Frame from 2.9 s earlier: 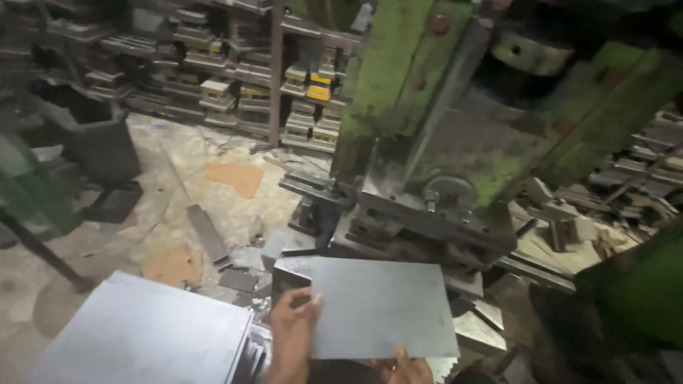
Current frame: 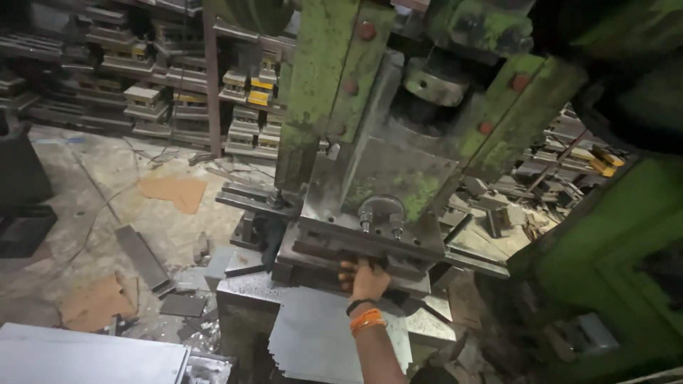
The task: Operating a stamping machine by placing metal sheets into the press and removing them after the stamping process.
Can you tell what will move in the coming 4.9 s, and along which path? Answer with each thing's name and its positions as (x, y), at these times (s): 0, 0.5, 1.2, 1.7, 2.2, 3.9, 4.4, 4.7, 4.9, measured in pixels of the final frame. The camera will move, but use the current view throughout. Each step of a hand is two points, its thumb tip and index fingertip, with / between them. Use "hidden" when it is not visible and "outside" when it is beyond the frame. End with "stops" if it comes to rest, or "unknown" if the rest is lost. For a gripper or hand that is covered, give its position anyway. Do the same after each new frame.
grey metal sheet: (361, 258) (333, 312) (335, 371) stops
grey metal sheet: (91, 359) (91, 359) (91, 359) outside (275, 344) (368, 264) (364, 264) (367, 268) (369, 268)
right hand: (363, 261)/(361, 260) (358, 330)/(353, 333) outside/(234, 365) outside (353, 352)/(341, 339) (367, 268)/(362, 268) (366, 263)/(359, 270) (367, 268)/(359, 275) (367, 267)/(358, 276)

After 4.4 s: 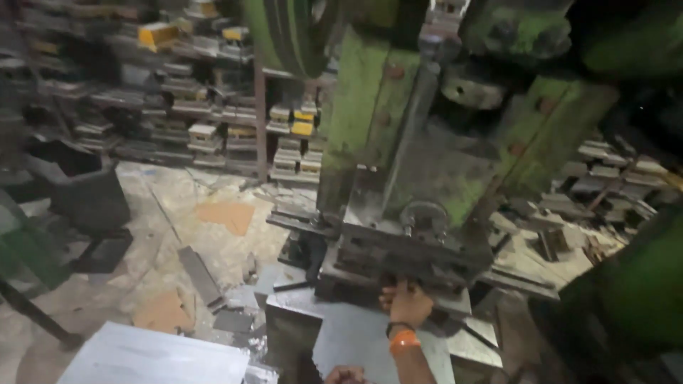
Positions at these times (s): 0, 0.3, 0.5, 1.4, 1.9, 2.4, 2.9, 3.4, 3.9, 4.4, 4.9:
grey metal sheet: (401, 276) (404, 280) (406, 279) (371, 358) (393, 358) stops
grey metal sheet: (155, 358) (155, 358) (155, 358) (155, 358) outside (406, 315) (404, 279) (415, 278) (412, 279) stops
left hand: (359, 379)/(359, 373) (356, 382)/(359, 376) (358, 381)/(362, 377) (131, 337)/(99, 318) (254, 376)/(206, 351) (356, 327)/(351, 309) (343, 336)/(348, 334) (353, 349)/(358, 342) (357, 351)/(362, 346) (362, 350)/(366, 343) (366, 353)/(369, 343)
right hand: (404, 278)/(397, 285) (405, 283)/(398, 290) (406, 282)/(397, 290) outside outside (418, 354)/(414, 356) (400, 288)/(401, 285) (407, 277)/(403, 287) (406, 285)/(399, 293) (407, 286)/(398, 293) (413, 280)/(411, 278)

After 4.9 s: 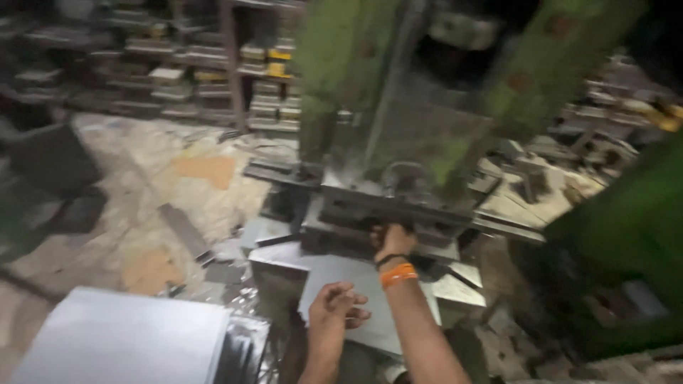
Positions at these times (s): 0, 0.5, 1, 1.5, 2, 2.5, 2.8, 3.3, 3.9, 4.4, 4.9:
grey metal sheet: (391, 223) (363, 300) (366, 305) stops
grey metal sheet: (126, 339) (126, 339) outside (120, 378) (115, 365) (120, 378) (123, 371) (187, 339) (399, 251) (390, 215) (396, 211)
left hand: (347, 298)/(350, 288) (116, 293)/(55, 268) (168, 332)/(117, 308) (47, 350)/(44, 365) (51, 332)/(29, 341) (61, 335)/(60, 333) (68, 335)/(34, 343) (107, 322)/(113, 320) (329, 247)/(335, 247) (327, 255)/(331, 254) (335, 263)/(339, 262)
right hand: (395, 225)/(393, 223) (376, 324)/(375, 352) (245, 367)/(248, 352) (247, 373)/(246, 362) (235, 362)/(245, 365) (260, 315)/(260, 314) (248, 304)/(252, 300) (322, 303)/(311, 298) (395, 272)/(393, 277) (377, 214)/(377, 221) (385, 218)/(377, 227)

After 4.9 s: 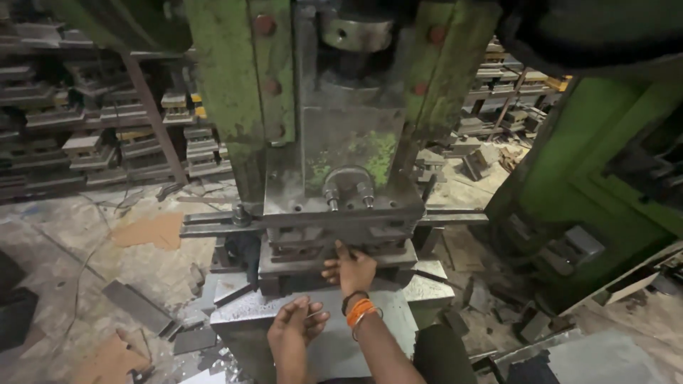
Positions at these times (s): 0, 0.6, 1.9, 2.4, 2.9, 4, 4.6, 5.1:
grey metal sheet: (339, 242) (335, 248) (337, 358) stops
grey metal sheet: (203, 378) (203, 378) outside outside outside (339, 258) (344, 264) (319, 272)
left hand: (301, 304)/(306, 301) (303, 311)/(308, 304) outside outside/(154, 365) outside/(122, 380) (303, 320)/(301, 310) (310, 317)/(311, 308) (296, 314)/(297, 306)
right hand: (341, 244)/(336, 254) (342, 250)/(336, 260) outside (333, 379)/(328, 357) (324, 378)/(321, 356) (336, 255)/(334, 257) (345, 257)/(338, 264) (340, 261)/(334, 266)

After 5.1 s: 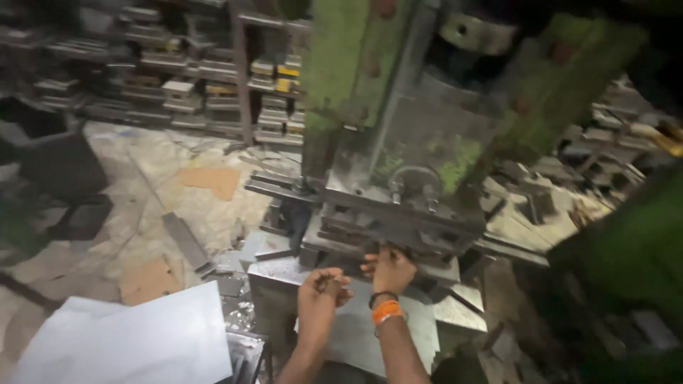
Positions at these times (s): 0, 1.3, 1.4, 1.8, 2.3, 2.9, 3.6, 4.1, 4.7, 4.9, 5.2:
grey metal sheet: (386, 241) (372, 352) stops
grey metal sheet: (144, 341) (108, 383) (164, 373) (305, 315) (390, 276) (389, 244) (395, 247) (380, 244) (382, 244) (389, 246) (368, 308)
left hand: (337, 280)/(340, 274) (229, 334)/(189, 302) (255, 335)/(223, 302) (257, 324)/(235, 299) (345, 286)/(343, 269) (316, 288)/(323, 283) (329, 294)/(336, 286) (290, 276)/(296, 268) (274, 272)/(280, 262) (256, 266)/(260, 258) (44, 242)/(20, 220)
right hand: (388, 246)/(380, 249) (299, 363)/(300, 356) (281, 356)/(272, 351) (385, 332)/(378, 324) (392, 303)/(395, 312) (384, 249)/(381, 243) (391, 251)/(383, 256) (385, 250)/(378, 253) (386, 246)/(383, 241) (394, 247)/(391, 248) (384, 334)/(380, 355)

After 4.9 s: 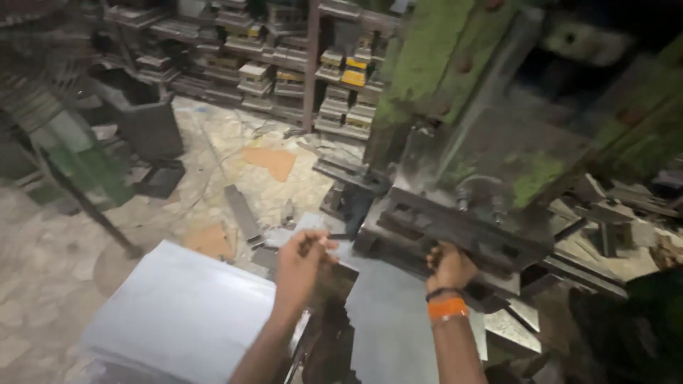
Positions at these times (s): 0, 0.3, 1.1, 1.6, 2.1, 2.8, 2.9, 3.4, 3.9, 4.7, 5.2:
grey metal sheet: (448, 244) (420, 301) (418, 333) stops
grey metal sheet: (181, 309) (181, 309) (274, 314) (241, 317) (234, 329) (203, 311) (278, 300) (445, 287) (450, 244) (456, 243) (445, 239)
grey metal sheet: hidden hidden hidden hidden hidden (344, 290) (344, 290) (344, 290) (344, 290) (344, 290) (212, 291)
left hand: (321, 241)/(324, 234) (159, 187)/(142, 165) (223, 278)/(190, 266) (170, 272)/(178, 277) (160, 297)/(159, 293) (124, 271)/(123, 268) (204, 265)/(199, 273) (355, 261)/(361, 263) (353, 291)/(351, 274) (358, 290)/(358, 278) (182, 268)/(128, 248)
right hand: (449, 248)/(445, 247) (427, 331)/(421, 351) (338, 355)/(326, 344) (331, 303)/(319, 288) (325, 300)/(331, 278) (341, 299)/(334, 292) (357, 346)/(351, 331) (436, 319)/(437, 334) (430, 246)/(426, 241) (442, 247)/(431, 252) (435, 248)/(430, 250)

